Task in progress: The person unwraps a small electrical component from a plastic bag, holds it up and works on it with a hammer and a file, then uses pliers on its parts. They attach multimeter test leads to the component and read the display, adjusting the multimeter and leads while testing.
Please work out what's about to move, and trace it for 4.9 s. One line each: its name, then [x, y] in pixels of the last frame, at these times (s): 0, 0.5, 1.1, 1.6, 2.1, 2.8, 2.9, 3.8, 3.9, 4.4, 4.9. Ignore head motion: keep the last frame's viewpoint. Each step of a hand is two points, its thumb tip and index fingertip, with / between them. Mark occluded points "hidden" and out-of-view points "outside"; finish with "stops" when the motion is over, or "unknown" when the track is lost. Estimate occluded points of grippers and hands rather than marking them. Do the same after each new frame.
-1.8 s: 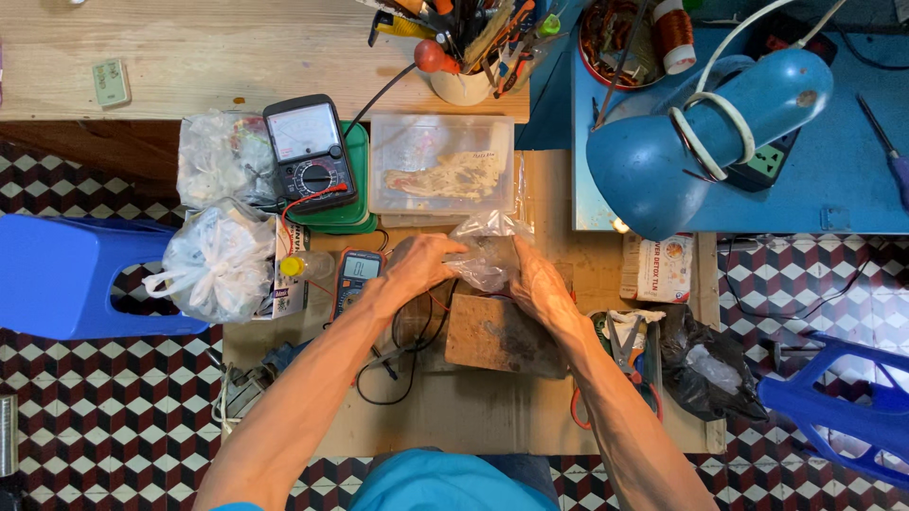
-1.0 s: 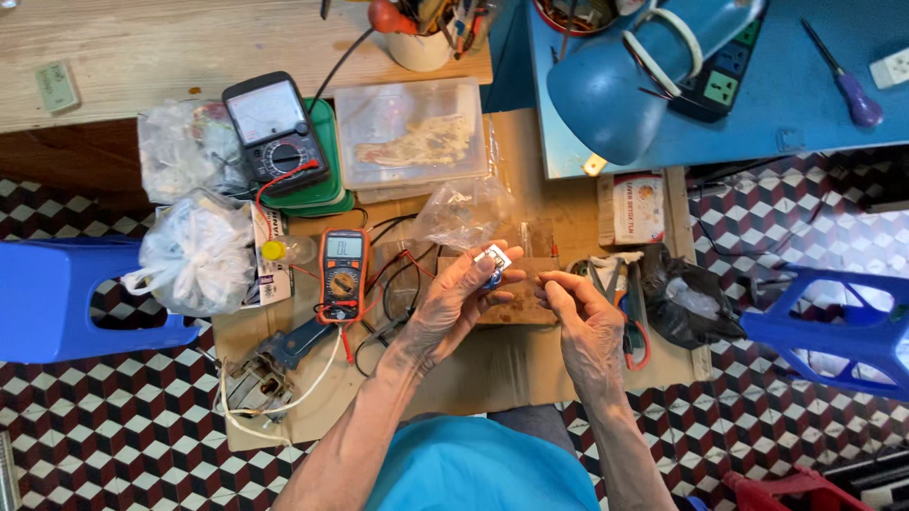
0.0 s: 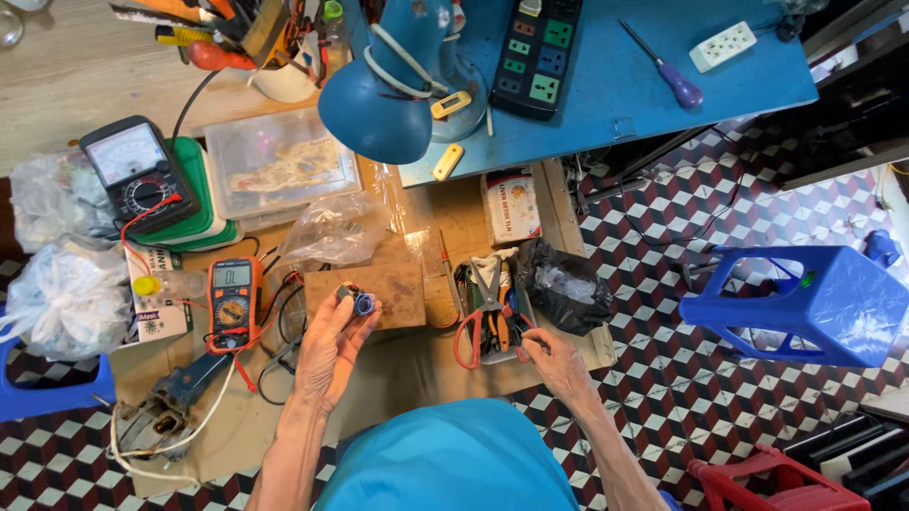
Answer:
small transformer with blue wires: [357, 301] [375, 295] [361, 300] stops
hammer with flat dark handle: hidden hidden hidden [609, 193] [609, 193] [609, 193] [609, 193] [582, 287] [589, 307] [656, 328] [598, 416]
hammer with round brown handle: hidden hidden hidden [700, 269] [700, 269] [700, 269] [700, 269] [666, 306] [677, 315] [669, 314] [660, 314]
left hand: [344, 303]/[353, 288] [384, 307]/[359, 287] [369, 298]/[335, 276] [654, 333]/[648, 309] [640, 323]/[634, 310] [599, 237]/[586, 224] [598, 232]/[587, 213] [593, 297]/[568, 294] [599, 325]/[595, 321] [670, 358]/[663, 347] [625, 429]/[614, 415]
right hand: [527, 343]/[526, 339] [502, 340]/[498, 335] [566, 396]/[562, 386] [720, 352]/[718, 307] [729, 350]/[734, 322] [680, 293]/[687, 283] [679, 283]/[692, 267] [646, 316]/[649, 311] [670, 315]/[674, 315] [735, 313]/[726, 299] [650, 329]/[637, 309]

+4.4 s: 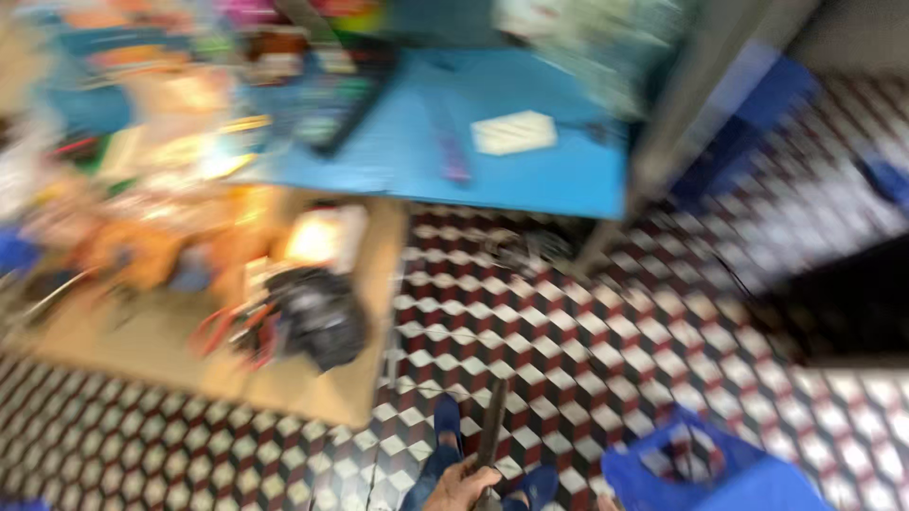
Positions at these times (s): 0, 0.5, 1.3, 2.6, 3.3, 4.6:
small transformer with blue wires: [121, 252] [121, 252] [121, 252] [177, 272] [105, 259] [160, 267]
hammer with flat dark handle: [490, 440] [273, 462] [342, 414] [213, 387] [238, 300] [119, 262]
hammer with round brown handle: [509, 432] [455, 411] [309, 395] [247, 306] [212, 283] [112, 252]
left hand: [490, 484]/[494, 468] [292, 491]/[317, 481] [110, 396]/[110, 364] [178, 283]/[176, 249] [87, 261]/[100, 236] [152, 275]/[168, 258]
right hand: [594, 472]/[599, 451] [444, 425]/[450, 399] [350, 429]/[336, 388] [207, 354]/[234, 367] [217, 296]/[240, 270] [118, 261]/[138, 241]

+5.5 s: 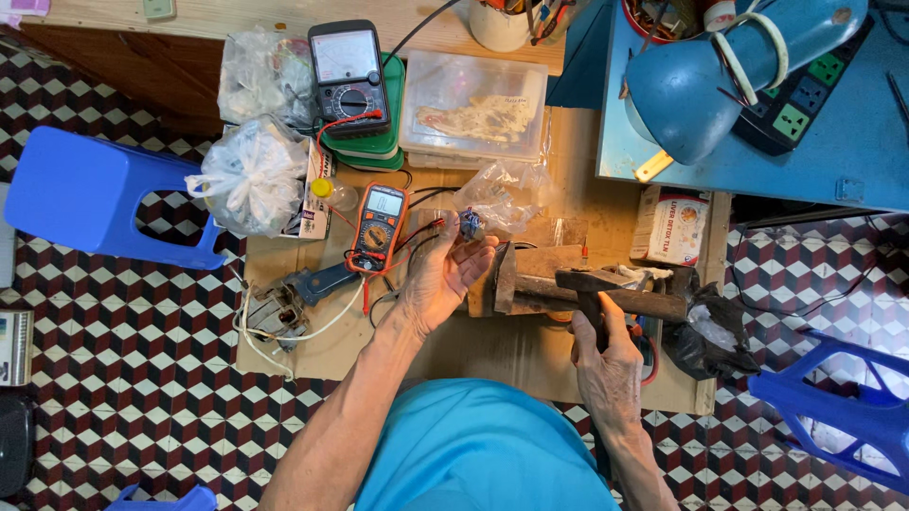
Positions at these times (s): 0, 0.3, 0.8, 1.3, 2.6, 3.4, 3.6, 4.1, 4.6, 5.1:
small transformer with blue wires: [467, 224] [471, 223] [500, 262] [515, 266] [520, 277] [509, 276] stops
hammer with flat dark handle: [596, 326] [594, 329] [590, 333] [577, 324] [564, 322] [594, 319] [573, 326] [557, 319] [561, 307] [544, 301]
left hand: [449, 221]/[474, 227] [455, 220]/[476, 225] [507, 277]/[498, 237] [513, 284]/[519, 241] [493, 279]/[514, 280] [517, 286]/[508, 263] stops
right hand: [577, 317]/[592, 292] [574, 320]/[588, 295] [569, 325]/[583, 298] [555, 317]/[573, 287] [537, 289]/[547, 265] [572, 312]/[583, 288] [554, 318]/[566, 286] [539, 310]/[547, 279] [544, 298]/[556, 270] [532, 292]/[540, 266]

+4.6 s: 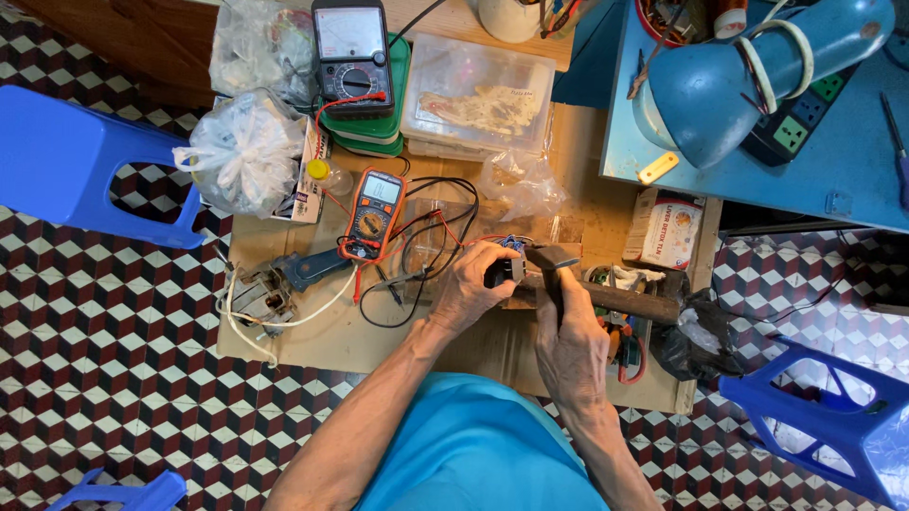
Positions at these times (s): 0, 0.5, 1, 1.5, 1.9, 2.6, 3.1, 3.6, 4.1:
small transformer with blue wires: [507, 268] [501, 270] [503, 266] [499, 253] [512, 269] [543, 264] [541, 261] [523, 243] [507, 247]
hammer with flat dark handle: [560, 305] [542, 297] [536, 324] [620, 421] [631, 403] [655, 367] stops
left hand: [509, 283]/[509, 257] [509, 277]/[509, 254] [508, 283]/[509, 254] [504, 269]/[500, 243] [522, 281]/[510, 250] [551, 285]/[538, 252] [540, 279]/[526, 254] [516, 252]/[508, 221] [483, 241]/[505, 245]
right hand: [542, 295]/[556, 267] [530, 289]/[539, 263] [523, 324]/[534, 293] [597, 392]/[614, 382] [618, 339]/[618, 332] [566, 277]/[550, 249] [560, 279]/[550, 256] [530, 268]/[538, 242] [517, 271]/[536, 238]

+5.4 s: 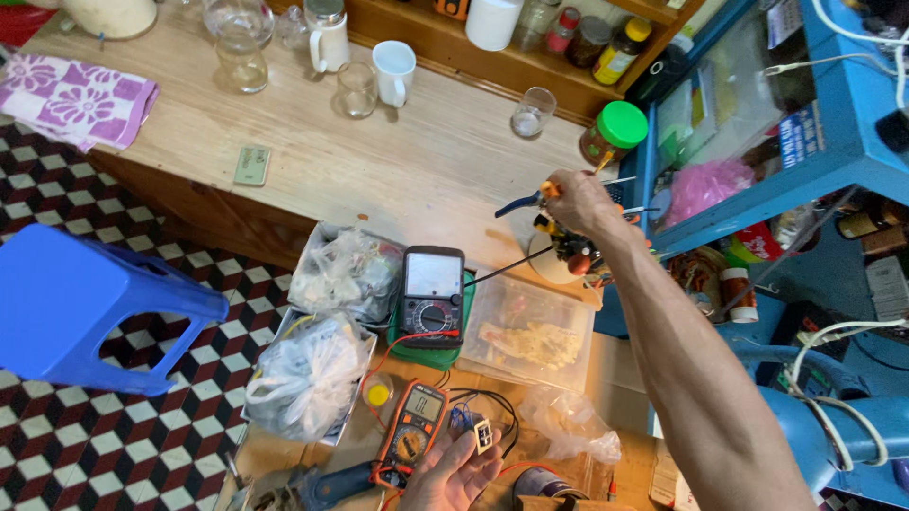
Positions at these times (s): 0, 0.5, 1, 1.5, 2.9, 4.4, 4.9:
small transformer with blue wires: [480, 433] [509, 455] [559, 496] [567, 506] outside outside outside
knife with orange handle: [554, 194] [684, 299] outside outside outside outside outside
left hand: [468, 436]/[480, 419] [523, 478]/[509, 433] outside/[554, 473] [553, 504]/[572, 500] outside outside outside
right hand: [549, 201]/[549, 188] [719, 344]/[738, 344] outside outside outside outside outside

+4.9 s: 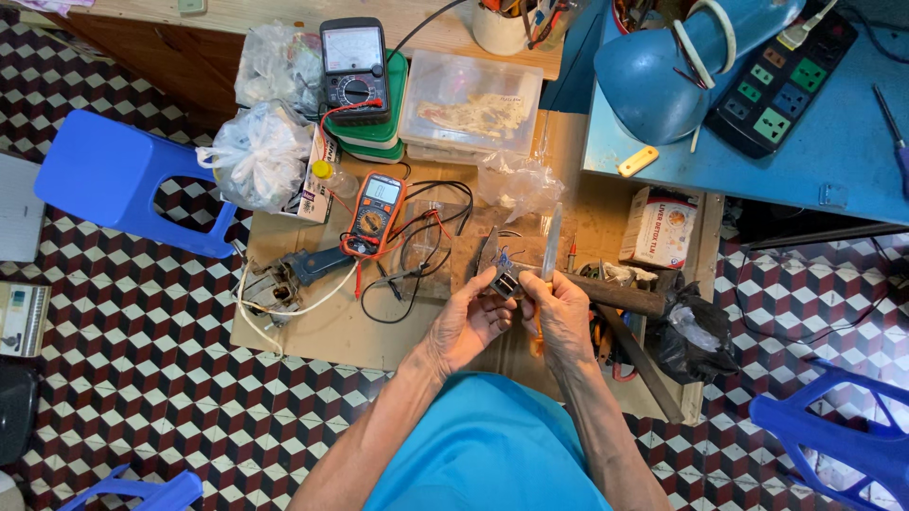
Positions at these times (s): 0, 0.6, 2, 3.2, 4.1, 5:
small transformer with blue wires: [506, 282] [502, 282] [428, 274] [488, 207] [486, 266] [495, 277]
knife with orange handle: [545, 277] [536, 279] [624, 251] [551, 199] [566, 279] [627, 290]
left hand: [486, 271]/[498, 286] [485, 268]/[496, 287] [412, 265]/[429, 278] [476, 195]/[492, 206] [486, 277]/[489, 240] [510, 275]/[509, 277]
right hand: [526, 277]/[524, 282] [521, 277]/[517, 279] [606, 248]/[603, 251] [540, 201]/[540, 207] [535, 273]/[533, 270] [610, 265]/[610, 256]

